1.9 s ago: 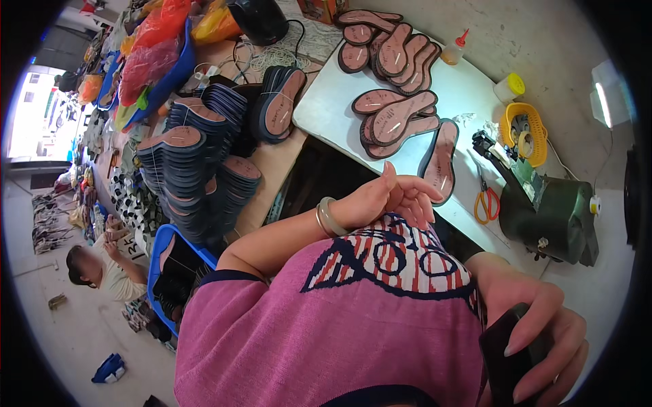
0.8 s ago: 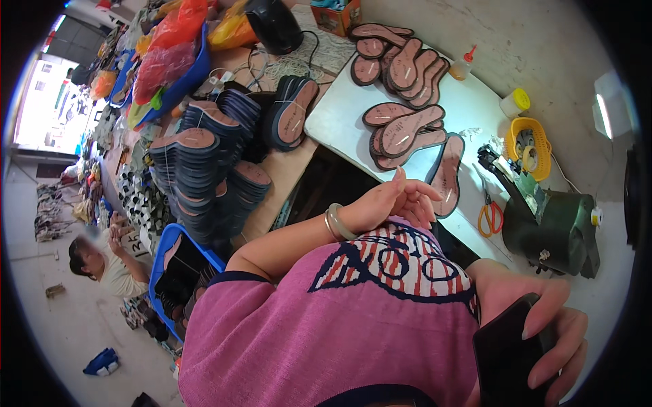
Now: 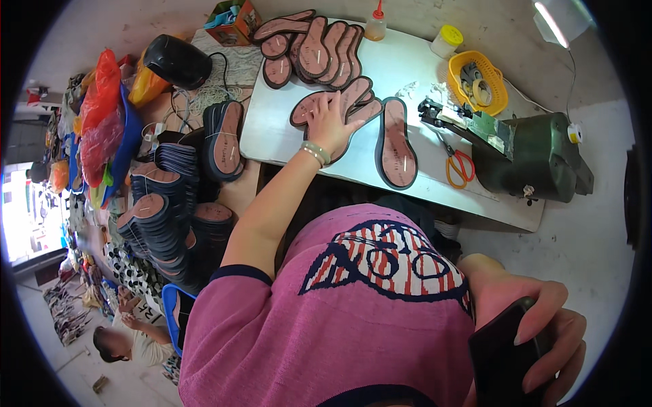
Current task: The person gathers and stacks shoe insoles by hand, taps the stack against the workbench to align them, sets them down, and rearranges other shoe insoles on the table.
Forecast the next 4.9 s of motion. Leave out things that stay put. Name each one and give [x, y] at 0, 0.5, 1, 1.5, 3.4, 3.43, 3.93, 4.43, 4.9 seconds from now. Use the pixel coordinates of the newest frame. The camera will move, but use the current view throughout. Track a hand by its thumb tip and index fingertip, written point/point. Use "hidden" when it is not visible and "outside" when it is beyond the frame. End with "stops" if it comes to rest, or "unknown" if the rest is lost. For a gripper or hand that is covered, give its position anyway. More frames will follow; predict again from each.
black smartphone: [505, 356] [511, 337] [508, 342] [500, 348] [491, 354] [491, 354] [486, 353] stops
right hand: outside [480, 393]/[542, 396] [477, 399]/[539, 397] outside outside outside outside outside outside

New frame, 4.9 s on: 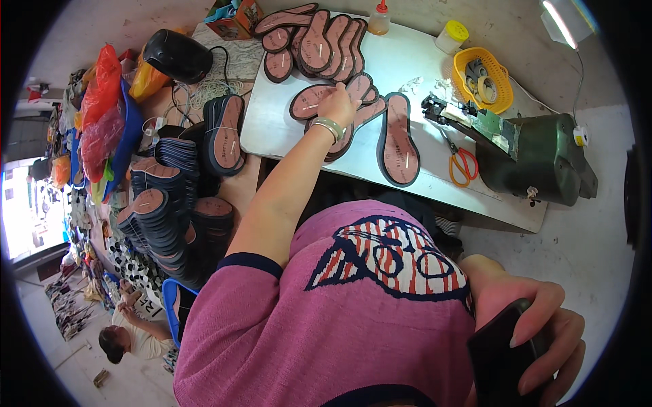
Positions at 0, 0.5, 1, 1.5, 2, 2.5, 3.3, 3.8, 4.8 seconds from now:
stack of pink insoles with black edges: [339, 114] [339, 114] [339, 114] [339, 114] [339, 114] [343, 120] [345, 121] [353, 127] [347, 118]
black smartphone: [504, 357] [502, 365] [500, 382] [505, 382] [516, 348] [535, 323] [524, 340] [521, 338] [526, 344]
left hand: [358, 104]/[341, 91] [339, 92]/[327, 53] unknown
right hand: outside outside outside outside [484, 402]/outside [515, 370]/[566, 372] [511, 391]/[552, 390] [515, 385]/[556, 383] [510, 401]/[550, 397]

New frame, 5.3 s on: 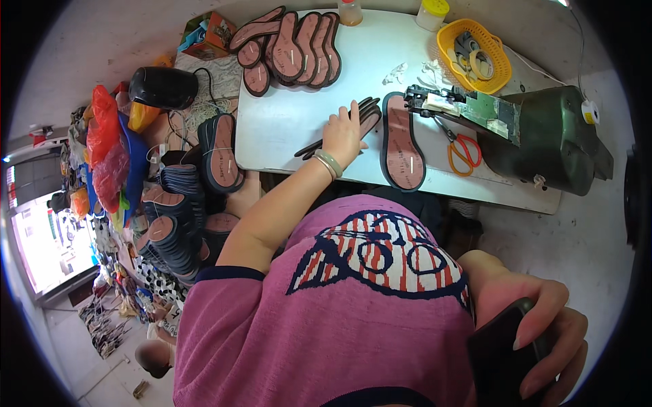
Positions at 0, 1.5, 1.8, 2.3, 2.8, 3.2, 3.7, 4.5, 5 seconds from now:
stack of pink insoles with black edges: [341, 128] [331, 118] [326, 130] [319, 131] [303, 130] [310, 132] [323, 126] [319, 134] [334, 128]
black smartphone: [505, 356] [479, 386] [481, 384] [471, 389] [472, 386] [472, 386] [467, 389] [462, 395] [465, 390]
left hand: [363, 148]/[352, 104] [344, 140]/[331, 106] [332, 150]/[326, 114] [304, 152]/[293, 122] [324, 123]/[314, 90] [338, 132]/[326, 99] [351, 122]/[345, 102] [331, 136]/[319, 110] [356, 133]/[356, 112]
right hand: [483, 395]/[534, 399] outside outside outside outside outside outside outside outside

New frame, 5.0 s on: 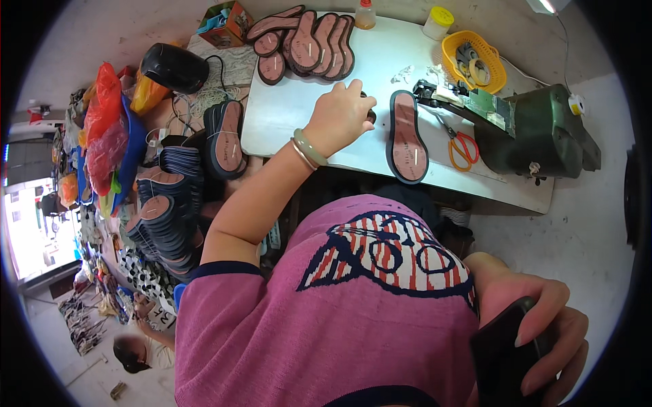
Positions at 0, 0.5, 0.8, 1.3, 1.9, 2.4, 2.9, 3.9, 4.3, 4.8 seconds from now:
stack of pink insoles with black edges: [357, 112] [333, 128] [314, 122] [320, 130] [342, 86] [352, 99] [379, 115] [353, 116] [349, 131] [343, 126]
left hand: [369, 126]/[371, 106] [369, 133]/[369, 123] [361, 126]/[362, 117] [359, 134]/[362, 122] [366, 85]/[352, 62] [364, 99]/[351, 75] [393, 130]/[392, 104] [348, 149]/[328, 111] [342, 160]/[335, 126] [324, 156]/[320, 124]
right hand: outside [474, 401]/outside outside outside unknown

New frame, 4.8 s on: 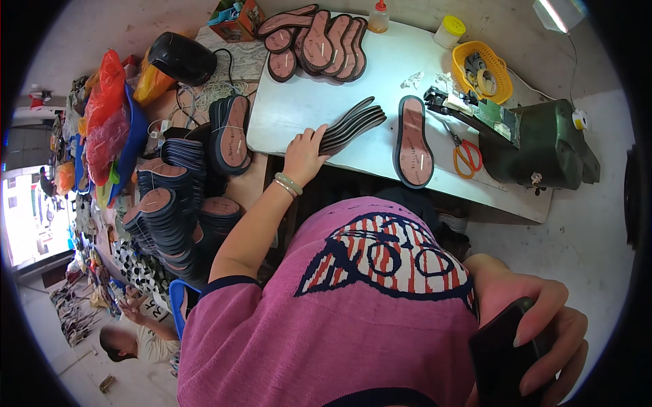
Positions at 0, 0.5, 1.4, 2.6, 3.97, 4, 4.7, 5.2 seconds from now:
stack of pink insoles with black edges: [347, 128] [342, 123] [359, 126] [359, 100] [324, 123] stops
black smartphone: hidden hidden [503, 363] [464, 397] [573, 269] [574, 267] [579, 265] [573, 259]
left hand: [327, 157]/[324, 125] [364, 133]/[348, 102] [369, 144]/[361, 112] [369, 129]/[351, 105] [339, 131]/[317, 115] stops

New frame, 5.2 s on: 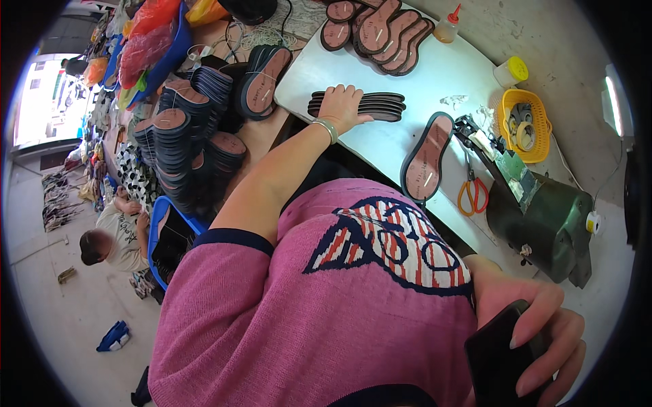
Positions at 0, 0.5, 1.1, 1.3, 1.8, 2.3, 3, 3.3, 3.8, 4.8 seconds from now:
black smartphone: [501, 357] [497, 352] [489, 352] [488, 352] [487, 352] [484, 356] [478, 363] [472, 366] stops

